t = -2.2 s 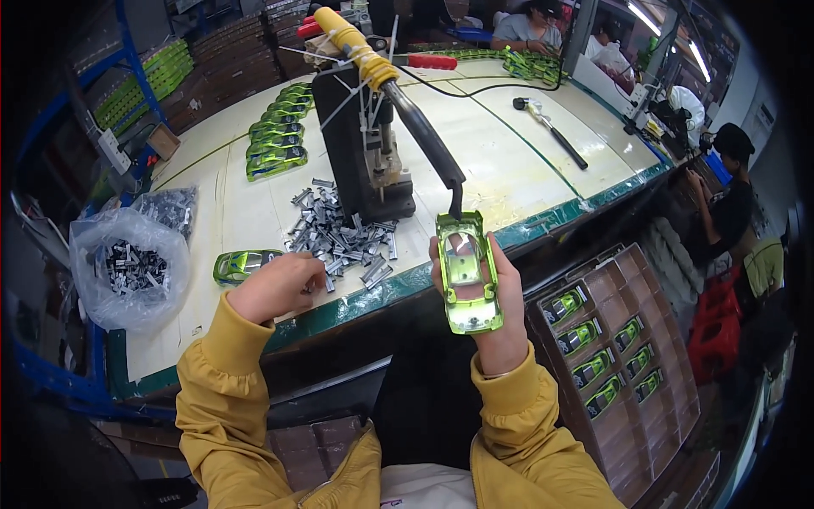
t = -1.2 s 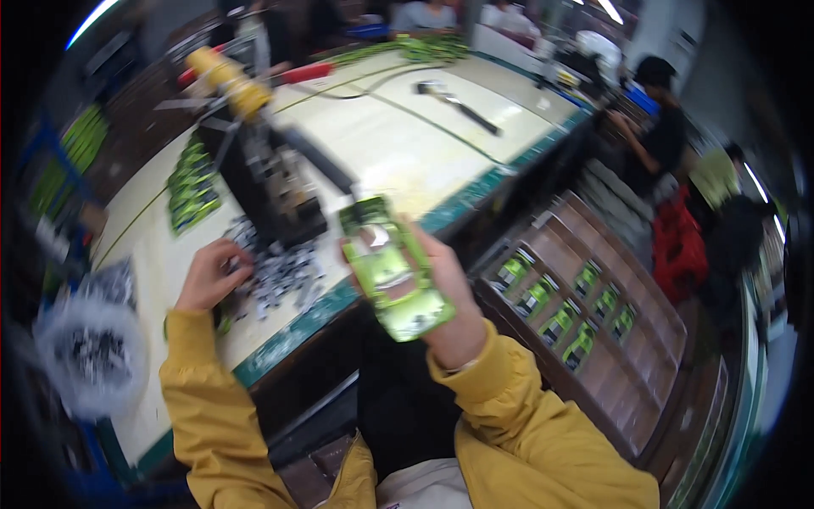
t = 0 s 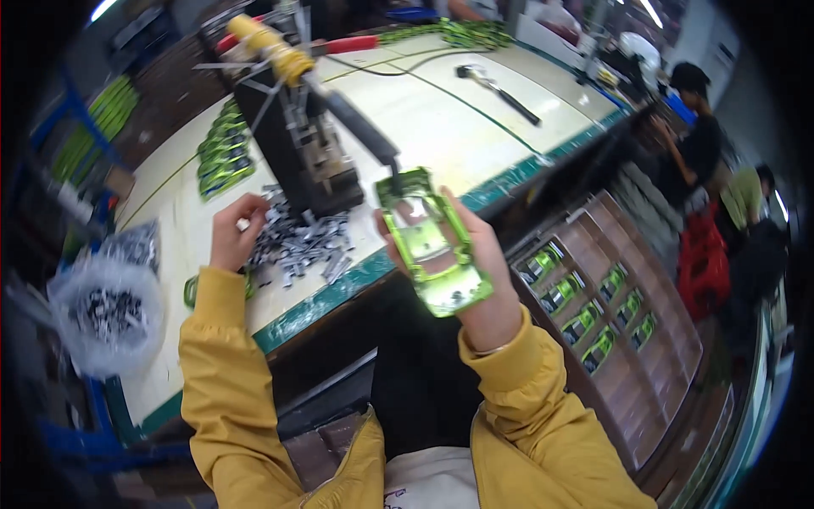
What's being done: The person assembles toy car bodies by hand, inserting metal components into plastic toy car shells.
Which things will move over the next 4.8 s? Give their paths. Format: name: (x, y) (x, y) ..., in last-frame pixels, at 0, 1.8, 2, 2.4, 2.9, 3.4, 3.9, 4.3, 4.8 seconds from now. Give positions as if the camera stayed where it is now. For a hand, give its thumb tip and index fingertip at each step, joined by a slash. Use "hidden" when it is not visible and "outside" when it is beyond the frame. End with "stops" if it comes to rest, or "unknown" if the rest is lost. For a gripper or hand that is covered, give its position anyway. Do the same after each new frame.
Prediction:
green toy car shell: (431, 242) (387, 258) (386, 258) (384, 257) (377, 259) (394, 254) (409, 250) (411, 247) (495, 303)
small silver spoiler piece: (244, 224) (252, 184) (252, 187) (253, 196) (253, 196) (258, 189) (252, 183) (249, 185) (220, 205)
left hand: (261, 211)/(266, 204) (248, 193)/(253, 184) (249, 192)/(251, 184) (259, 197)/(247, 200) (258, 195)/(248, 200) (254, 194)/(250, 195) (249, 195)/(250, 190) (247, 198)/(247, 194) (215, 199)/(216, 191)

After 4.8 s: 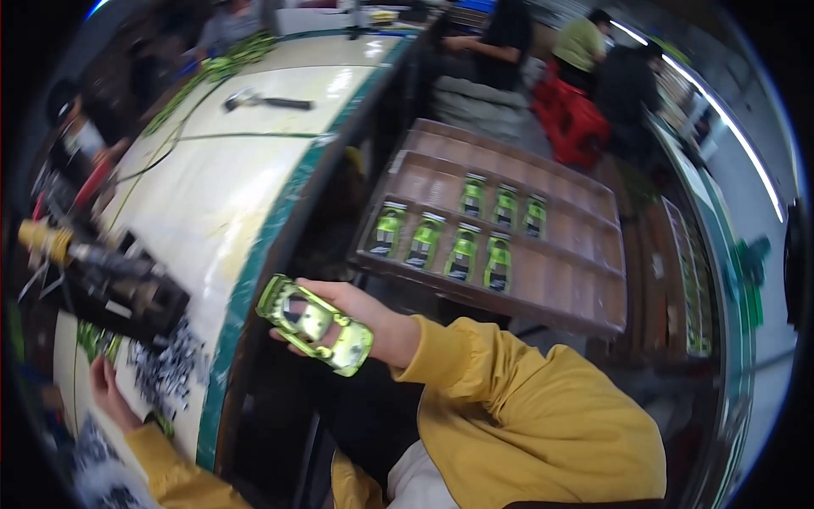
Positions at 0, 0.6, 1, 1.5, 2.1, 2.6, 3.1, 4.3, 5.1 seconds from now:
green toy car shell: (314, 324) (540, 274) (527, 286) stops
green toy car shell: (159, 425) (159, 425) (159, 425) (159, 425) (158, 450) (271, 317) (260, 280) (263, 275) (264, 273)
small silver spoiler piece: (109, 367) (107, 395) (139, 444) (140, 442) (145, 447) hidden hidden hidden hidden
left hand: (105, 362)/(101, 354) (93, 381)/(94, 376) (136, 446)/(141, 447) (140, 444)/(143, 449) (140, 451)/(144, 445) (155, 380)/(153, 388) (142, 364)/(146, 364) (136, 363)/(132, 365) (137, 363)/(133, 358)
right hand: (306, 276)/(280, 297) (533, 255)/(544, 238) (469, 238)/(468, 212) (198, 459)/(154, 454) (169, 462)/(127, 448) (235, 290)/(209, 312) (224, 250)/(191, 275) (222, 240)/(189, 271) (223, 240)/(190, 268)

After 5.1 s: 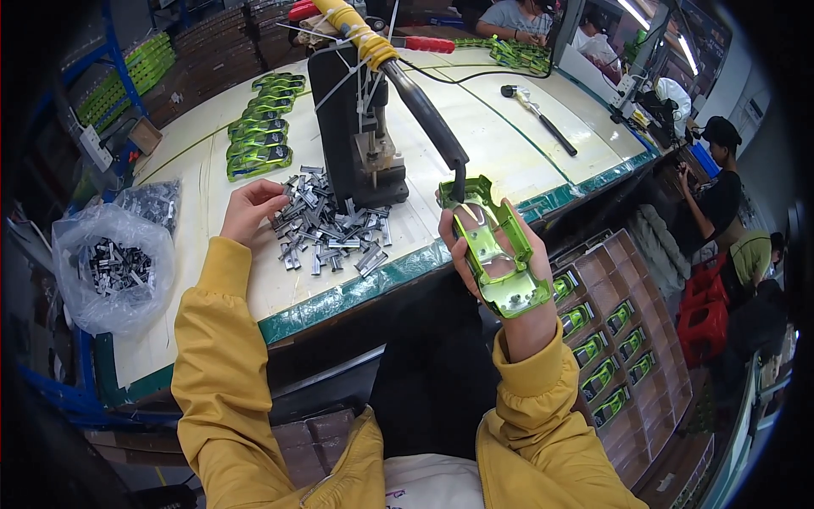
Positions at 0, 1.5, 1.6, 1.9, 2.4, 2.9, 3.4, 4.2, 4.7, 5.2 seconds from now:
green toy car shell: (492, 247) (474, 254) (475, 252) (476, 253) (476, 252) (478, 250) (477, 250) (508, 334) (562, 362) (615, 373)
small silver spoiler piece: hidden hidden hidden hidden hidden hidden (285, 194) (268, 188) (247, 187) (255, 184)
left hand: (285, 200)/(284, 193) (282, 200)/(277, 199) (282, 200)/(277, 198) (285, 200)/(280, 197) (284, 199)/(280, 198) (281, 197)/(277, 196) (283, 196)/(279, 196) (267, 190)/(266, 188) (242, 181)/(242, 177) (225, 179)/(226, 173)
right hand: (508, 202)/(471, 195) (486, 205)/(446, 202) (485, 205)/(443, 202) (491, 205)/(442, 201) (493, 205)/(446, 199) (492, 204)/(446, 198) (491, 203)/(443, 199) (531, 294)/(492, 268) (532, 388)/(559, 338) (597, 383)/(632, 351)

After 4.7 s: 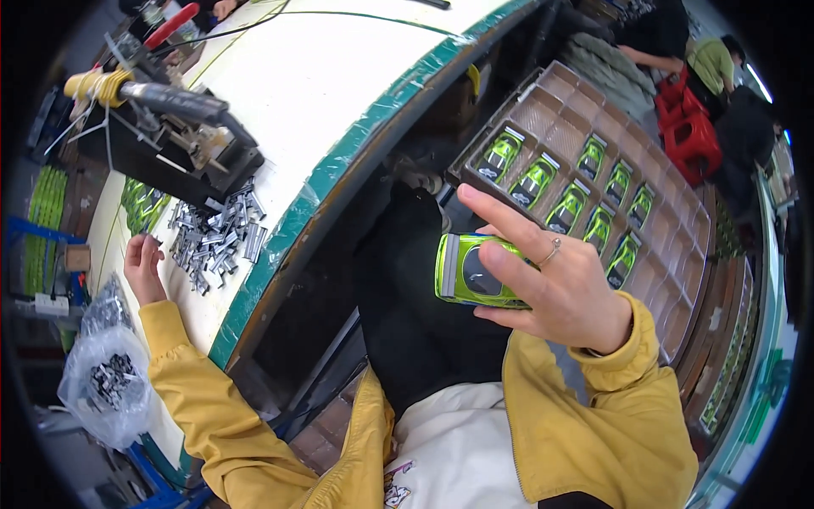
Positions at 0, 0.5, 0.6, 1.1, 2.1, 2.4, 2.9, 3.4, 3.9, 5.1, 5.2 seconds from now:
green toy car shell: (490, 271) (598, 234) (640, 245) (649, 288) hidden hidden hidden hidden hidden hidden hidden
green toy car shell: (131, 225) (131, 225) (131, 225) (131, 225) (167, 226) (171, 280) (183, 346) (183, 346) (182, 349) (193, 353) (193, 349)
group of green toy car shells: (122, 199) (122, 199) (122, 199) (122, 199) (147, 198) (151, 238) (154, 293) stops
small silver spoiler piece: (154, 241) (157, 234) (157, 232) (160, 225) hidden hidden (139, 306) (161, 342) (162, 345) (176, 355) (174, 354)
left hand: (146, 239)/(145, 236) (140, 244)/(140, 238) (148, 240)/(148, 234) (154, 228)/(153, 226) (143, 182)/(142, 177) (144, 215)/(144, 212) (138, 316)/(143, 314) (159, 347)/(166, 355) (162, 348)/(165, 363) (170, 350)/(178, 361) (169, 351)/(177, 358)
right hand: (487, 302)/(465, 242) (591, 250)/(619, 199) (634, 250)/(662, 223) (653, 263)/(671, 253) (619, 213)/(634, 193) (571, 192)/(573, 155) (338, 351)/(295, 333) (216, 367)/(175, 355) (194, 358)/(145, 348) (196, 367)/(145, 360) (195, 363)/(148, 358)

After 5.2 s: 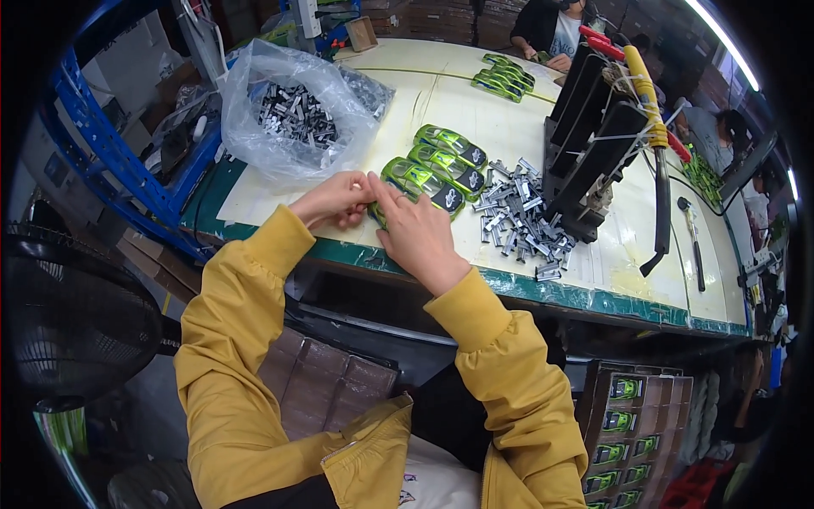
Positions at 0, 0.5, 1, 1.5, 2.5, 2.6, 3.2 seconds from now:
green toy car shell: (394, 221) (487, 282) (601, 341) (620, 325) (637, 321) stops
left hand: (374, 192)/(368, 202) (473, 186)/(474, 178) (498, 186)/(488, 180) (513, 196)/(505, 192) (528, 165)/(537, 155) (526, 164)/(536, 154) (519, 150)/(525, 145)
right hand: (385, 230)/(375, 176) (496, 273)/(529, 219) (626, 326)/(619, 308) (646, 308)/(636, 288) (661, 304)/(650, 279) stops

